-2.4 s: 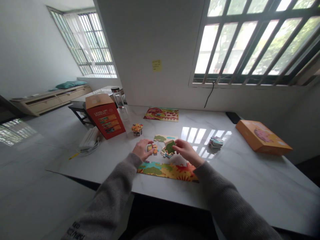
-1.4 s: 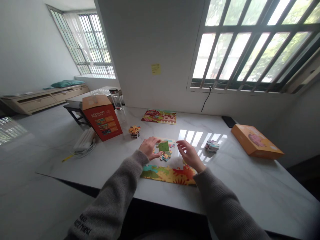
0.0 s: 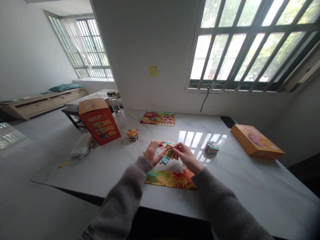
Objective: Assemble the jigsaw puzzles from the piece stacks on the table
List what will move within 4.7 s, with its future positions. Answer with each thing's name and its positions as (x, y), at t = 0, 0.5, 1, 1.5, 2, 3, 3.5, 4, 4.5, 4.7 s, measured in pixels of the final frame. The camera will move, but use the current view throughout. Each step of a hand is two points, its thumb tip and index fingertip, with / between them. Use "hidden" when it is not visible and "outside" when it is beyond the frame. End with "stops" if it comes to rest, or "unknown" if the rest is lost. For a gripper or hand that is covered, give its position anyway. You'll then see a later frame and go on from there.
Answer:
yellow-brown edge puzzle piece: (169, 152) (164, 151) (165, 152) (188, 156) (187, 159) stops
blue puzzle piece: (165, 160) (165, 160) (165, 160) (165, 160) hidden hidden (166, 158) (173, 159) (179, 162) (178, 162)
left hand: (165, 152)/(165, 142) (162, 147)/(161, 145) (163, 148)/(162, 146) (163, 149)/(163, 146) (173, 156)/(176, 155) (181, 167)/(184, 160) (167, 163)/(164, 155) (169, 163)/(172, 156) (174, 167)/(176, 158) (173, 167)/(176, 159)
right hand: (172, 148)/(175, 150) (171, 152)/(170, 145) (170, 159)/(166, 151) (194, 160)/(191, 156) (192, 160)/(188, 160) (192, 159)/(188, 160) (191, 159)/(188, 160) (189, 155)/(186, 149) (183, 160)/(179, 153) (181, 166)/(178, 154)

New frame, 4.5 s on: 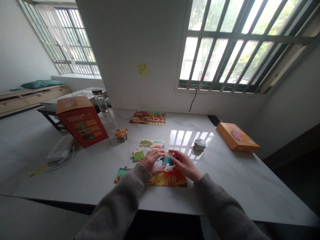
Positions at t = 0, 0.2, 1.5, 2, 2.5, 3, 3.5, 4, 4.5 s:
blue puzzle piece: (167, 161) (167, 161) (169, 145) (168, 146) (165, 146) stops
green and teal puzzle piece: hidden hidden hidden hidden (157, 157) (157, 157) (161, 156) (164, 146) (163, 147)
left hand: (163, 166)/(165, 157) (162, 166)/(165, 158) (162, 152)/(164, 148) (165, 151)/(165, 145) (160, 146)/(160, 143) (152, 146)/(155, 145) (156, 148)/(159, 149) (159, 146)/(161, 142) (160, 145)/(160, 142)
right hand: (171, 158)/(168, 152) (169, 164)/(167, 152) (170, 148)/(168, 144) (169, 149)/(166, 144) (168, 151)/(165, 145) (158, 160)/(155, 156) (164, 160)/(159, 151) (167, 148)/(171, 148) (172, 146)/(171, 141)

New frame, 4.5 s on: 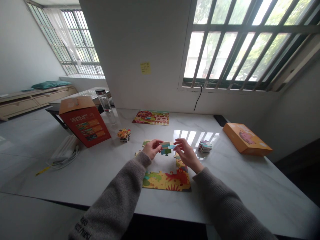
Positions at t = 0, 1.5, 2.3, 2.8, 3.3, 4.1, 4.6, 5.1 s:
green and teal puzzle piece: (166, 148) (171, 149) (175, 142) (178, 146) (177, 148) (175, 147) (174, 146) (172, 146)
left hand: (164, 146)/(164, 143) (168, 150)/(168, 145) (155, 150)/(156, 147) (159, 154)/(161, 148) (159, 154)/(161, 148) (157, 153)/(160, 147) stops
right hand: (175, 147)/(175, 143) (175, 147)/(174, 144) (178, 139)/(177, 136) (181, 141)/(178, 140) (179, 148)/(176, 145) (174, 149)/(172, 146) (173, 149)/(169, 140) (171, 149)/(169, 146)

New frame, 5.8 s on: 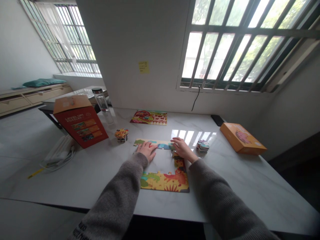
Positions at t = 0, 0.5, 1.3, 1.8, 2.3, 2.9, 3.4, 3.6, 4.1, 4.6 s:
green tree puzzle piece: hidden hidden hidden (139, 157) (140, 156) (161, 156) (174, 149) (176, 148) stops
left hand: (155, 153)/(157, 146) (154, 153)/(156, 146) (150, 149)/(151, 146) (136, 162)/(139, 153) (138, 159)/(137, 153) (159, 161)/(157, 156) (172, 153)/(172, 146) (170, 146)/(173, 143) (171, 151)/(172, 148) (172, 153)/(175, 149)
right hand: (173, 144)/(170, 142) (179, 149)/(172, 148) (179, 151)/(175, 148) (178, 153)/(174, 150) (177, 155)/(174, 150) (166, 164)/(162, 152) (177, 154)/(174, 147) (180, 151)/(178, 145) (180, 150)/(177, 148) (180, 150)/(177, 148)

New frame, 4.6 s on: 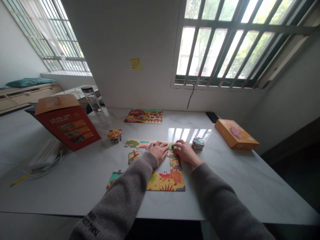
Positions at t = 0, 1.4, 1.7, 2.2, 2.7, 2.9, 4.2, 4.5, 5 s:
orange and yellow edge puzzle piece: (134, 156) (134, 156) (134, 156) (134, 156) (134, 156) (134, 156) (157, 157) (158, 157) (167, 150)
left hand: (168, 152)/(171, 147) (173, 158)/(175, 151) (174, 159)/(175, 151) (162, 149)/(164, 144) (133, 161)/(134, 152) (133, 163)/(136, 153) (156, 166)/(155, 152) (155, 164)/(156, 151) (129, 153)/(130, 147)
right hand: (176, 148)/(172, 146) (176, 154)/(173, 149) (176, 154)/(174, 149) (176, 154)/(175, 149) (176, 154)/(174, 149) (176, 154)/(174, 150) (161, 156)/(164, 154) (161, 156)/(166, 157) (172, 148)/(171, 145)

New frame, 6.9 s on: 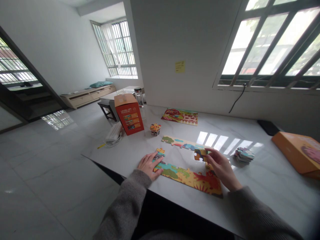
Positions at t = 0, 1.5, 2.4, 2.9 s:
orange and yellow edge puzzle piece: (201, 155) (178, 156) (180, 158) (177, 155)
left hand: (160, 169)/(162, 158) (156, 153)/(159, 150) (153, 137)/(153, 139) (154, 139)/(154, 140)
right hand: (206, 154)/(204, 150) (183, 156)/(179, 153) (184, 156)/(185, 153) (181, 160)/(174, 149)

